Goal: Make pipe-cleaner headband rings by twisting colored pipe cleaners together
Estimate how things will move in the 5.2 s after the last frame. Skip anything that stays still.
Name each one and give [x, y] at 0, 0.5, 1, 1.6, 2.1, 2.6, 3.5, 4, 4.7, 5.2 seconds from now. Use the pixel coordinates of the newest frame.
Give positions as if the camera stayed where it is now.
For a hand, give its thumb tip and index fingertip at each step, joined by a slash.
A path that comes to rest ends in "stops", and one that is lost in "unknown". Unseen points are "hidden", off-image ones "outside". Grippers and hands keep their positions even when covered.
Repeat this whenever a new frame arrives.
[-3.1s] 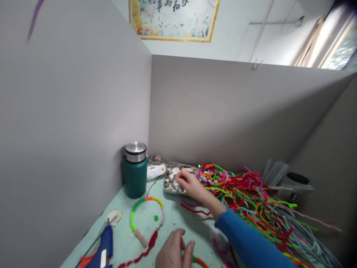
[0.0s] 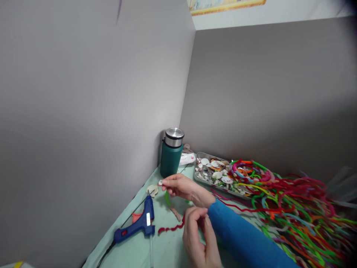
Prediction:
green, orange, red and purple pipe-cleaner headband: [228, 247] [228, 247] [229, 247] [247, 251] [247, 259] [247, 256] [236, 234] [233, 227] [232, 236] [224, 232]
small white decorative disc: [161, 182] [229, 194] [253, 248] [271, 249] [273, 267] [271, 267] [248, 237] [243, 229] [238, 235] [232, 233]
left hand: [209, 216]/[209, 213] [210, 221]/[213, 217] [219, 244]/[221, 250] [242, 243]/[245, 244] [246, 250]/[246, 252] [245, 249]/[243, 247] [237, 237]/[232, 233] [235, 231]/[228, 225] [234, 237]/[240, 236] [225, 237]/[225, 242]
right hand: [162, 183]/[161, 186] [236, 196]/[225, 197] [255, 252]/[249, 248] [276, 256]/[263, 246] outside/[265, 260] outside/[259, 260] [255, 247]/[247, 237] [250, 244]/[248, 219] [245, 247]/[233, 236] [242, 244]/[236, 242]

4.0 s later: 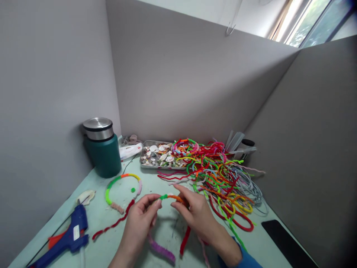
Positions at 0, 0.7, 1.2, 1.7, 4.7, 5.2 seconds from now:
green, orange, red and purple pipe-cleaner headband: [168, 197] [167, 204] [164, 204] [168, 212] hidden [164, 215]
small white decorative disc: [170, 195] [167, 202] [167, 202] hidden hidden hidden
left hand: [162, 200]/[162, 197] [164, 205]/[169, 201] [161, 207]/[162, 212] [163, 214]/[164, 218] unknown
right hand: [174, 204]/[174, 186] [171, 208]/[164, 204] [172, 206]/[170, 207] [158, 156]/[156, 158] [145, 155]/[145, 159] [95, 190]/[96, 190]

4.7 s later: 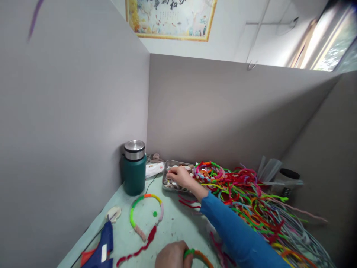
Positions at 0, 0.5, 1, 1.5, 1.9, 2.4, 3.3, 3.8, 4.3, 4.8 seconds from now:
green, orange, red and purple pipe-cleaner headband: hidden [191, 253] [192, 254] [192, 256] [193, 257] [193, 253] [208, 261] outside [210, 266] [209, 257]
small white decorative disc: hidden hidden hidden hidden hidden hidden [214, 264] outside outside [215, 258]
small white decorative disc: hidden [122, 206] [121, 206] [120, 207] [121, 201] [137, 190] [207, 241] [204, 255] [202, 254] [200, 249]
right hand: [169, 176]/[169, 180] [124, 206]/[124, 207] [125, 212]/[126, 211] [124, 204]/[122, 205] [121, 200]/[122, 202] [137, 190]/[139, 194] [207, 241]/[205, 239] [201, 254]/[199, 249] [202, 254]/[199, 248] [203, 254]/[198, 245]

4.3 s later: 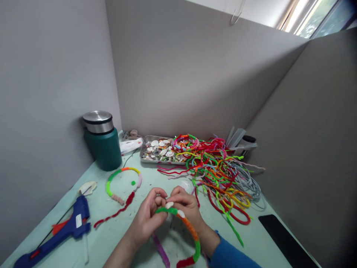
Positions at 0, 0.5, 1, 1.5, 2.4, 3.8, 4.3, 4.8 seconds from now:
green, orange, red and purple pipe-cleaner headband: [175, 211] [175, 206] [168, 189] [168, 189] [168, 190] [168, 189] [167, 192] [161, 196]
small white decorative disc: [181, 214] [180, 205] [170, 187] [171, 187] [171, 188] [170, 188] hidden hidden
small white decorative disc: [170, 205] [169, 201] [160, 189] [161, 188] hidden hidden hidden [160, 191]
left hand: [169, 210]/[165, 200] [167, 206]/[167, 201] [161, 193]/[158, 190] [163, 193]/[162, 187] [160, 191]/[161, 187] [162, 194]/[159, 184] [164, 195]/[165, 189] [163, 197]/[161, 186]
right hand: [169, 205]/[168, 201] [171, 205]/[168, 200] [175, 193]/[171, 186] [174, 190]/[170, 190] [175, 191]/[170, 192] [175, 191]/[171, 192] [172, 185]/[167, 194] [162, 191]/[162, 194]

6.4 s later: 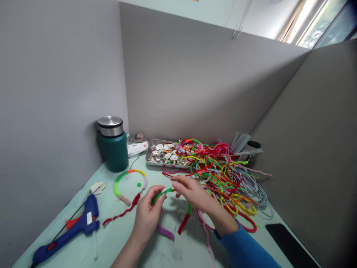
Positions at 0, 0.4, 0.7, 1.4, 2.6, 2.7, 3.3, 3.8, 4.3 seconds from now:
green, orange, red and purple pipe-cleaner headband: [171, 190] [170, 191] [169, 191] [169, 203] stops
small white decorative disc: hidden [173, 189] [172, 189] [174, 201] hidden hidden hidden hidden hidden
small white decorative disc: [165, 190] [165, 189] hidden hidden [166, 196] [167, 198] [160, 192] [153, 189] [118, 179]
left hand: [165, 195]/[165, 189] [166, 195]/[164, 188] [166, 193]/[163, 187] [162, 190]/[162, 205] [167, 195]/[166, 200] [166, 195]/[165, 202] [160, 189]/[161, 197] [155, 190]/[154, 195] [133, 188]/[139, 197]
right hand: [172, 187]/[169, 186] [177, 193]/[175, 196] [177, 191]/[174, 196] [164, 212]/[162, 210] [170, 193]/[165, 196] [170, 193]/[167, 200] [186, 180]/[184, 178] [155, 189]/[151, 188] [120, 181]/[118, 180]

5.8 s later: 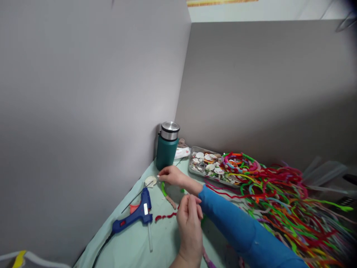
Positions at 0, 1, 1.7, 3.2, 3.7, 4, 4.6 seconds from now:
small white decorative disc: [158, 176] [154, 181] [156, 173] hidden [159, 180] [160, 180] [188, 189]
left hand: [193, 195]/[200, 206] [188, 193]/[196, 202] [191, 194]/[199, 204] [180, 187]/[183, 190] [153, 186]/[156, 171] [155, 179]/[157, 167] [160, 177]/[158, 166]
right hand: [160, 178]/[158, 178] [155, 181]/[156, 181] [157, 174]/[156, 174] [162, 185]/[161, 185] [164, 183]/[163, 183] [164, 183]/[164, 184] [190, 193]/[186, 191]

